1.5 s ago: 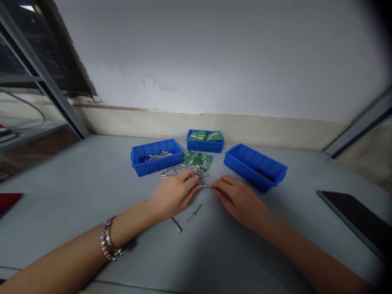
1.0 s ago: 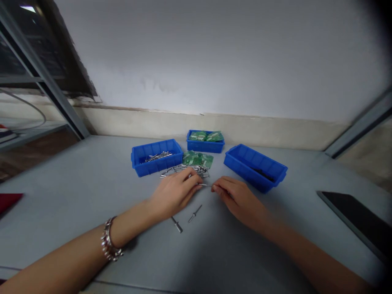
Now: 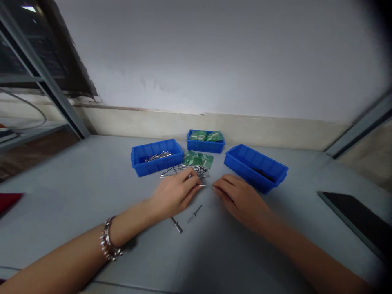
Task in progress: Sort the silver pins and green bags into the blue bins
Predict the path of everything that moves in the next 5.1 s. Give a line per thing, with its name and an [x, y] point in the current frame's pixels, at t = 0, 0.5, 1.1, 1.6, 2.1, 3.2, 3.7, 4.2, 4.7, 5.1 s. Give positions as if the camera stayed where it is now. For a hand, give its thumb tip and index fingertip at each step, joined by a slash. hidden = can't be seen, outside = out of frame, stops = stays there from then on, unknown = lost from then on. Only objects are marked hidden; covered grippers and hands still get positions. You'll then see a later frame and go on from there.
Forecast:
silver pin: [205, 186] [206, 185] [205, 183] [205, 184] [205, 185] [205, 186] [204, 186] [197, 177] [161, 153] [162, 153]
left hand: [200, 188]/[199, 187] [200, 186]/[199, 186] [199, 184]/[202, 181] [199, 184]/[200, 183] [200, 185]/[200, 184] [200, 186]/[199, 185] [201, 185]/[199, 185] [195, 177]/[193, 177] [160, 151]/[158, 151] [162, 154]/[157, 156]

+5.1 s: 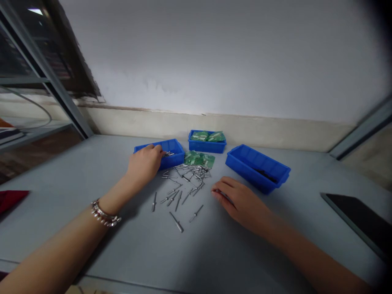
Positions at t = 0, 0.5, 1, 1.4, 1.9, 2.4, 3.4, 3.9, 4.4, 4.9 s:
silver pin: hidden hidden hidden hidden hidden [194, 186] [206, 194] [206, 197] [207, 188] [208, 185]
left hand: [163, 153]/[158, 155] [190, 186]/[192, 180] [191, 191]/[192, 189] [190, 189]/[192, 188] [190, 190]/[192, 185] [186, 188]/[191, 188] [202, 196]/[206, 195] [205, 199]/[208, 197] [202, 189]/[202, 189] [202, 185]/[200, 187]
right hand: [217, 192]/[212, 195] [216, 192]/[210, 195] [214, 194]/[210, 196] [214, 195]/[210, 199] [214, 195]/[211, 199] [214, 194]/[211, 199] [212, 194]/[208, 196] [211, 197]/[207, 200] [215, 188]/[212, 191] [215, 188]/[211, 189]

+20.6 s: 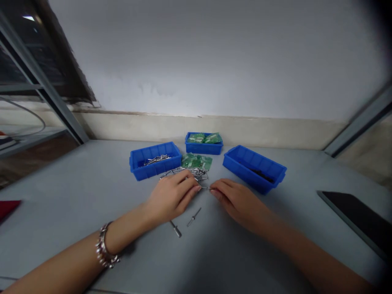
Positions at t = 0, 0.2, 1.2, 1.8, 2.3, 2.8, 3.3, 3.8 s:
silver pin: [204, 188] [190, 174] [166, 158] hidden hidden hidden hidden hidden
silver pin: [194, 217] [194, 217] [194, 217] [194, 217] [200, 226] [201, 226] [201, 224] [204, 227]
left hand: [197, 188]/[197, 188] [189, 177]/[190, 176] [164, 158]/[164, 158] [177, 167]/[179, 164] [197, 215]/[200, 208] [200, 232]/[202, 222] [205, 249]/[209, 219] [206, 239]/[208, 231]
right hand: [214, 190]/[210, 194] [213, 192]/[208, 188] [213, 201]/[209, 203] [213, 201]/[205, 196] [213, 202]/[206, 197] [212, 201]/[208, 201] stops

